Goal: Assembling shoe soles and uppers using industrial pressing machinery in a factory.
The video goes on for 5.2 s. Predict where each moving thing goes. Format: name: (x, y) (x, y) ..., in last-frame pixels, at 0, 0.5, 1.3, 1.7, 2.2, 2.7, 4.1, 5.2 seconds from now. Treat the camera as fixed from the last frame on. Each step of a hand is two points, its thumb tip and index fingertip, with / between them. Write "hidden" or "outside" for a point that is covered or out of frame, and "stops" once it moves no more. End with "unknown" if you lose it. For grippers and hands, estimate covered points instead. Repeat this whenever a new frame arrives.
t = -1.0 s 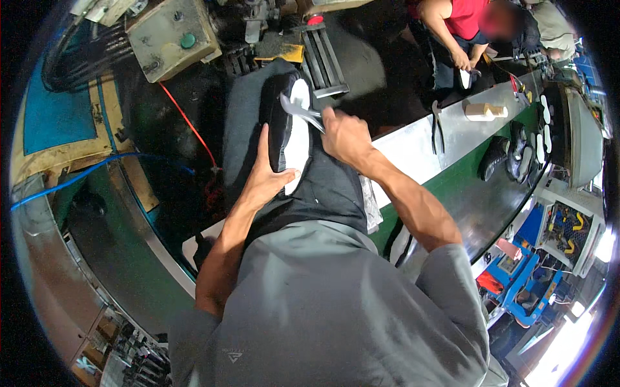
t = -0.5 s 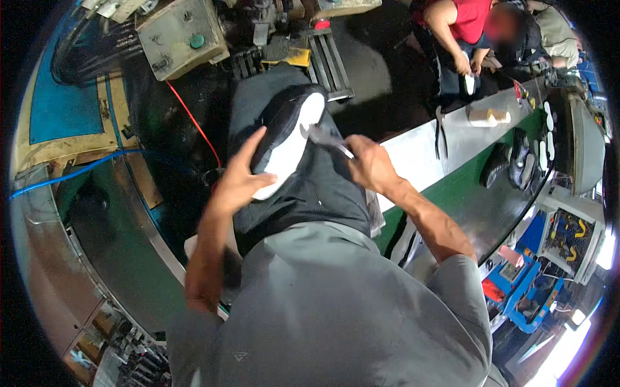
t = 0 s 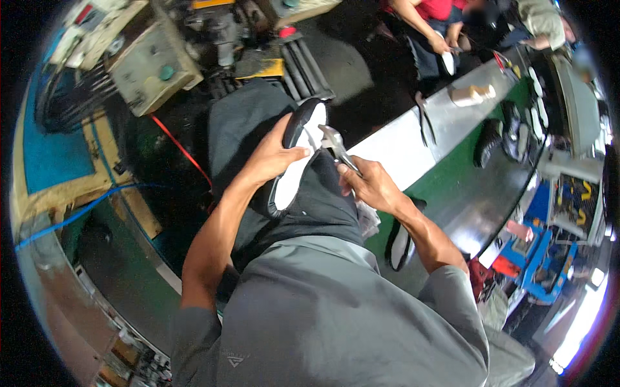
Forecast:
black shoe with white insole: (295, 158) (317, 145) (318, 138) (322, 146) (335, 157) (332, 153) hidden hidden
metal lasting pliers: (340, 152) (321, 149) (322, 151) (318, 149) (329, 149) (326, 144) (388, 168) hidden
black shoe with white insole: (403, 240) (403, 240) (403, 240) (403, 240) (403, 240) (403, 240) (403, 240) (403, 190)
left hand: (307, 152)/(293, 114) (301, 160)/(284, 117) (300, 159)/(285, 118) (299, 158)/(282, 117) (297, 128)/(288, 115) (293, 156)/(285, 128) (131, 244)/(121, 240) (391, 130)/(399, 109)
right hand: (341, 166)/(345, 179) (323, 165)/(331, 172) (315, 165)/(320, 178) (322, 164)/(330, 165) (331, 164)/(341, 168) (333, 156)/(341, 149) (379, 172)/(389, 172) (382, 193)/(395, 176)

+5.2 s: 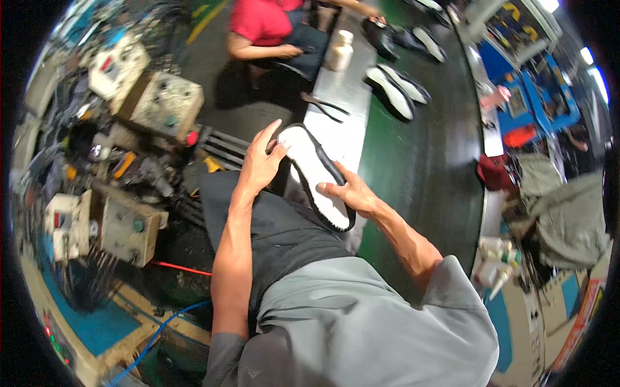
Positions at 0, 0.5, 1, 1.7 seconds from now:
black shoe with white insole: (316, 176) (235, 223) (245, 222) (234, 216)
left hand: (282, 145)/(277, 126) (198, 205)/(198, 194) (208, 200)/(209, 190) (204, 197)/(205, 193)
right hand: (322, 190)/(332, 167) (209, 217)/(212, 193) (223, 189)/(223, 191) (264, 244)/(238, 219)

